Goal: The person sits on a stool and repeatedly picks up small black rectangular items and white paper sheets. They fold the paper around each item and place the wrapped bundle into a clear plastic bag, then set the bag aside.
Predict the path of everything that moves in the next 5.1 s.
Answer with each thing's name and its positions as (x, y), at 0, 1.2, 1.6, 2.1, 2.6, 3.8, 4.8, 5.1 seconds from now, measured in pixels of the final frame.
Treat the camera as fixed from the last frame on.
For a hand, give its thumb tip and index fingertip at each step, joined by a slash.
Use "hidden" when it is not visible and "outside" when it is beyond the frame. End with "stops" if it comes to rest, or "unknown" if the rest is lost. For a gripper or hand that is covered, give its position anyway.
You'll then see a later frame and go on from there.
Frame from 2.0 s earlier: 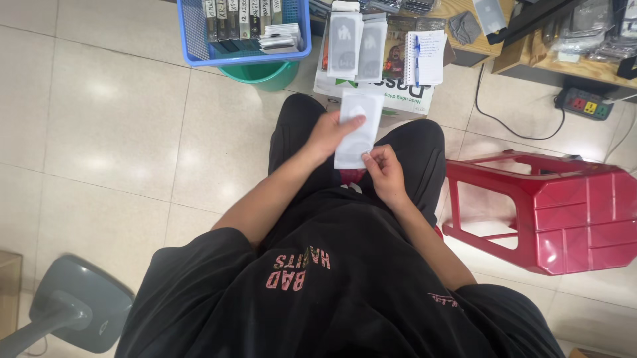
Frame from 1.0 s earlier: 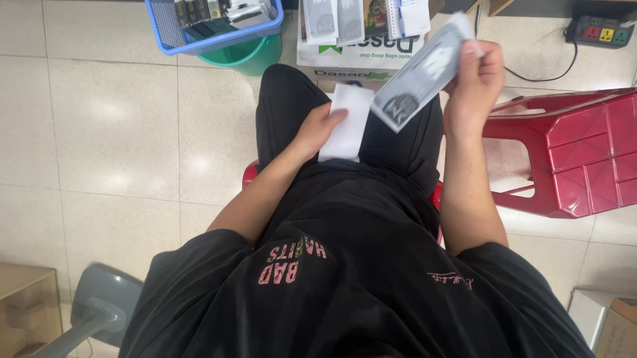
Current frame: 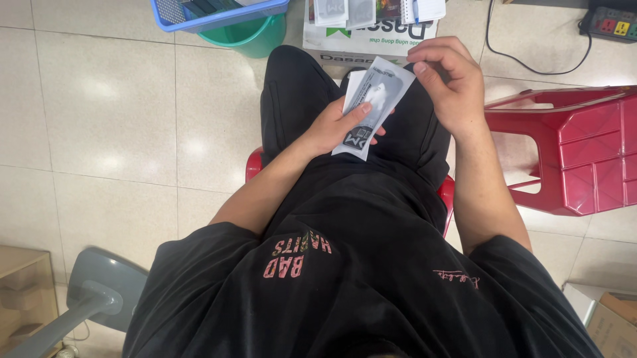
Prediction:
white paper envelope: (354, 102) (356, 106) (354, 107) (355, 112) (349, 112) (314, 64) (317, 51) (341, 56)
translucent printed sleeve: (372, 107) (368, 123) (367, 122) (367, 128) (368, 119) (339, 35) (357, 36) (374, 47)
black screen protector: (372, 107) (370, 121) (369, 119) (372, 121) (428, 56) (342, 75) (347, 77) (364, 95)
left hand: (371, 111)/(384, 104) (369, 129)/(383, 118) (363, 134)/(382, 116) (371, 126)/(386, 126) (364, 119)/(380, 122) (324, 70)/(356, 69) (314, 62)/(354, 61) (338, 68)/(362, 70)
right hand: (419, 68)/(412, 66) (394, 99)/(392, 91) (393, 98)/(389, 92) (389, 108)/(395, 103) (466, 37)/(472, 41) (331, 172)/(329, 111) (335, 150)/(338, 86) (354, 129)/(346, 69)

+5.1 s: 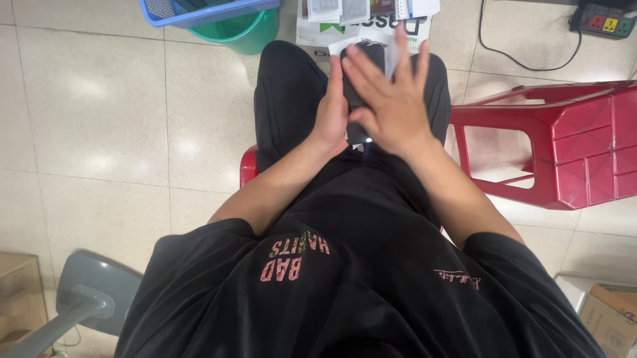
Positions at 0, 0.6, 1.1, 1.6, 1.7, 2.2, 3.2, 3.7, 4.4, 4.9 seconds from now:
white paper envelope: (338, 52) (313, 62) (310, 57) (325, 58) (339, 78) (352, 101) (328, 88) (325, 110) (324, 139) (325, 146)
translucent printed sleeve: (372, 43) (339, 70) (336, 37) (344, 40) (373, 67) (363, 101) (358, 100) (357, 122) (353, 153) (351, 158)
black screen protector: (362, 92) (366, 67) (339, 71) (349, 85) (358, 88) (384, 112) (431, 100) (458, 94) (408, 138) (394, 145)
left hand: (336, 64)/(360, 67) (346, 57)/(344, 52) (305, 52)/(339, 52) (318, 59)/(355, 67) (341, 71)/(367, 78) (376, 113)/(358, 127) (351, 105)/(343, 87) (344, 129)/(335, 103) (340, 158)/(333, 129) (341, 162)/(337, 133)
right hand: (353, 127)/(344, 65) (377, 94)/(384, 87) (338, 135)/(343, 94) (347, 146)/(340, 85) (357, 126)/(357, 68) (407, 96)/(410, 73) (469, 135)/(475, 84) (498, 107)/(492, 119) (445, 140)/(449, 153) (428, 142)/(432, 150)

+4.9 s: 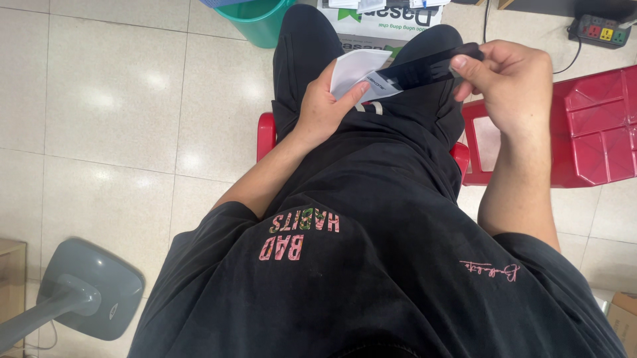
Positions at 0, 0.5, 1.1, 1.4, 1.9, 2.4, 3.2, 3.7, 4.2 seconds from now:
white paper envelope: (350, 75) (367, 64) (367, 54) (354, 60) (364, 80) (359, 88) (360, 91) (372, 79) (369, 48)
translucent printed sleeve: (375, 88) (374, 85) (375, 89) (392, 77) (459, 7) (421, 41) (421, 53) (398, 50) hidden
black screen protector: (420, 70) (400, 69) (379, 86) (392, 77) (459, 7) (421, 41) (421, 53) hidden hidden
left hand: (367, 89)/(362, 65) (379, 86)/(380, 60) (387, 71)/(380, 57) (353, 58)/(363, 62) (371, 89)/(369, 89) (361, 79)/(370, 89) (370, 93)/(370, 100) (388, 78)/(393, 70) (372, 19)/outside
right hand: (455, 61)/(460, 71) (411, 71)/(415, 79) (392, 86)/(400, 59) (421, 74)/(426, 74) (530, 11)/(532, 13) (475, 33)/(477, 34) (472, 30)/(471, 36) (410, 68)/(407, 67) (377, 58)/(374, 35)

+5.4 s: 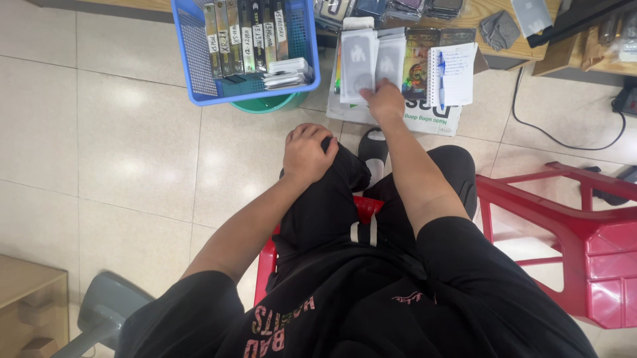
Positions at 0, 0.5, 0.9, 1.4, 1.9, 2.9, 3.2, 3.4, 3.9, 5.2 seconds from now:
white paper envelope: (357, 68) (357, 104) stops
white paper envelope: (390, 62) (400, 74) (382, 131) (368, 153) (374, 181) (378, 173) (377, 170) (378, 159) (369, 172) (364, 164)
translucent printed sleeve: hidden hidden hidden hidden (435, 176) (395, 202) (397, 195) (389, 187) (373, 191) (366, 190)
black screen protector: hidden hidden hidden hidden (435, 176) (402, 196) (463, 163) (452, 181) (378, 189) (369, 185)
left hand: (337, 146)/(333, 143) (338, 143)/(332, 140) (399, 157)/(391, 139) (387, 185)/(383, 177) (392, 211)/(393, 199) (397, 224)/(410, 192) (387, 214)/(407, 198) (384, 202)/(404, 187) (375, 177)/(392, 196) (368, 171)/(385, 184)
right hand: (361, 93)/(377, 92) (407, 119)/(410, 118) (390, 190)/(393, 184) (389, 201)/(398, 178) (485, 170)/(487, 173) (424, 177)/(424, 176) (516, 161)/(515, 170) (506, 170)/(503, 179) (372, 189)/(394, 150) (363, 191)/(376, 150)

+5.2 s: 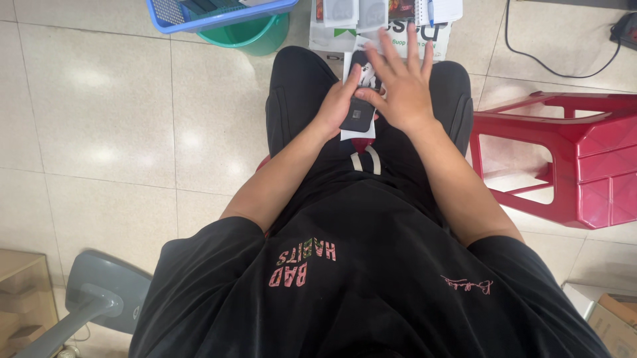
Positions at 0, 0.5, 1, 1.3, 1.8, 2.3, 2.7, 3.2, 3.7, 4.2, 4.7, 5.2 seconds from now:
white paper envelope: (352, 97) (343, 69) (321, 54) (342, 59) (354, 102) (365, 89) (372, 88) (360, 92) (370, 87) stops
translucent printed sleeve: (359, 97) (358, 76) (327, 61) (345, 63) (372, 83) (375, 96) (378, 96) (372, 109) (375, 94) (377, 95) stops
black screen protector: (362, 92) (376, 66) (339, 87) (348, 96) (393, 91) (439, 57) (452, 67) (440, 71) (427, 82) (424, 82) (415, 85) (407, 89)
left hand: (361, 70)/(379, 90) (346, 64)/(362, 56) (303, 54)/(343, 57) (320, 61)/(351, 67) (372, 87)/(377, 81) (380, 103)/(379, 78) (379, 110)/(378, 79) (382, 103)/(382, 89) (383, 107)/(377, 82) (381, 109)/(380, 86) stops
right hand: (356, 98)/(368, 50) (379, 85)/(382, 63) (338, 128)/(345, 83) (330, 135)/(334, 85) (398, 88)/(426, 72) (473, 85)/(483, 78) (480, 70)/(484, 82) (464, 75)/(470, 86) (448, 82)/(454, 86) (442, 80)/(453, 80) (432, 83)/(442, 83) (422, 87)/(429, 86)

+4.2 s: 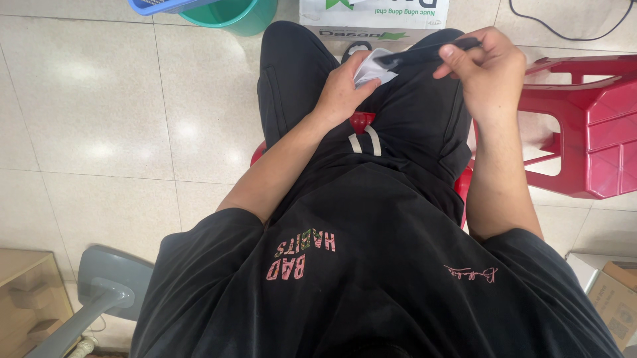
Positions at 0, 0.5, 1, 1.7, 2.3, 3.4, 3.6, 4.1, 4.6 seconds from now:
white paper envelope: (369, 66) (369, 63) (372, 64) (371, 53) (373, 58) (378, 86) (378, 93) (380, 138) (386, 176)
translucent printed sleeve: (375, 72) (374, 70) (377, 74) (371, 77) (371, 85) (440, 35) (450, 54) (445, 108) (462, 155)
black screen protector: (426, 54) (416, 58) (408, 63) (374, 71) (371, 84) (440, 35) (450, 54) (445, 108) (462, 155)
left hand: (380, 86)/(378, 62) (380, 86)/(377, 60) (383, 88)/(379, 62) (382, 78)/(376, 57) (381, 82)/(378, 58) (386, 85)/(369, 97) (388, 94)/(391, 89) (398, 141)/(395, 138) (403, 186)/(399, 182)
right hand: (445, 50)/(457, 49) (434, 54)/(446, 54) (424, 59)/(431, 58) (370, 99)/(398, 33) (382, 99)/(395, 84) (491, 35)/(496, 35) (503, 51)/(506, 52) (496, 108)/(495, 97) (523, 158)/(524, 153)

